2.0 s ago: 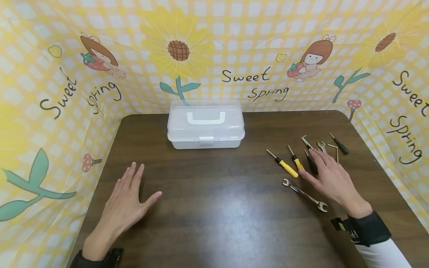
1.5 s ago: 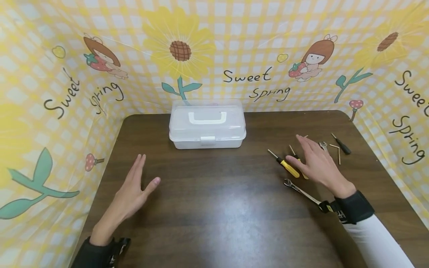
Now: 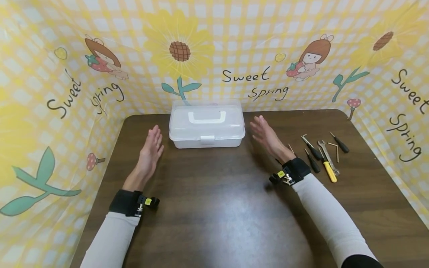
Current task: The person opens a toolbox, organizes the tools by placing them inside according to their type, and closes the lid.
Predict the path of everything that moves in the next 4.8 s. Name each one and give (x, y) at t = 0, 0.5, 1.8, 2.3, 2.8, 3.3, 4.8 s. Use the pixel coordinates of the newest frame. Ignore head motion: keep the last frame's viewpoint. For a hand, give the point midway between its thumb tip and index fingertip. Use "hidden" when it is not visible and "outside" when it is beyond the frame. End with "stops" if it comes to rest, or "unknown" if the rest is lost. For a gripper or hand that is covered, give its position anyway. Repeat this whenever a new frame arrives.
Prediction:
white plastic toolbox with clear lid: (207, 127) (207, 127) (208, 129) (209, 133) (210, 141) (210, 150) (211, 158)
left hand: (149, 128) (154, 123) (164, 123) (164, 130) (163, 139) (163, 149) (164, 145)
right hand: (251, 117) (241, 117) (235, 118) (237, 123) (240, 131) (242, 139) (263, 161)

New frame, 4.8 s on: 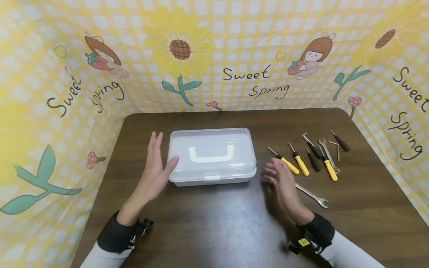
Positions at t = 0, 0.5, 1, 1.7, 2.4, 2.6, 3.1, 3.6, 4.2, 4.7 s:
left hand: (164, 144) (196, 150) stops
right hand: (264, 160) (241, 181) (221, 183) (209, 181) (207, 178) (206, 178) (206, 178) (206, 181) (205, 185) (206, 188)

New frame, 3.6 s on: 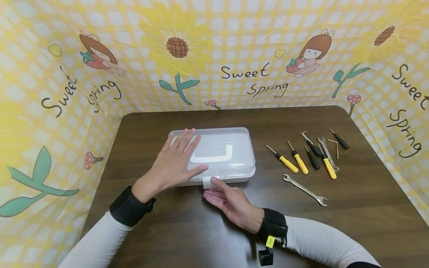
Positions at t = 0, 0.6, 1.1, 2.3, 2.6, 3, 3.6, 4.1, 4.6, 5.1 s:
right hand: (205, 181) (204, 185) (205, 188) (217, 205) (234, 189) (241, 161) (233, 158) (232, 161) (232, 160) (231, 155)

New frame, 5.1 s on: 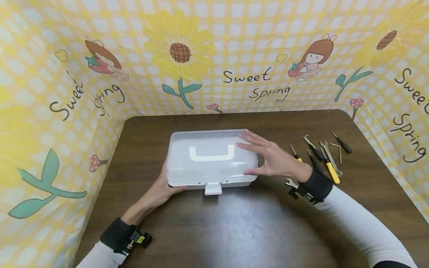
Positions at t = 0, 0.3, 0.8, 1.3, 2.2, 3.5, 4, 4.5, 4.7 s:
right hand: (234, 159) (234, 151) (234, 140) (234, 122) (234, 98) (234, 96) (234, 101) (233, 107) (234, 109)

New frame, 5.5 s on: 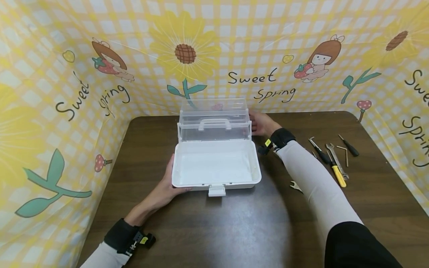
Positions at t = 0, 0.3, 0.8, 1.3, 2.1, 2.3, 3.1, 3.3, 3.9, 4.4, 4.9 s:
right hand: (238, 114) (239, 114) (239, 113) (245, 114) (253, 122) (255, 129) (272, 149) (276, 153) (283, 168) (284, 172) (287, 172)

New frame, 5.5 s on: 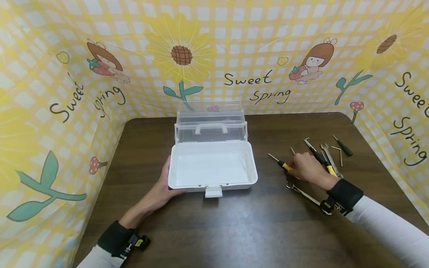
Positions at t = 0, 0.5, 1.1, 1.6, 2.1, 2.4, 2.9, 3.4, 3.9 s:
yellow-handled screwdriver: (286, 165) (285, 163) (284, 147) (267, 137) (246, 135) (235, 133) (224, 137) stops
right hand: (282, 173) (281, 169) (279, 151) (262, 140) (242, 138) (232, 135) (224, 137) (222, 135) (221, 134)

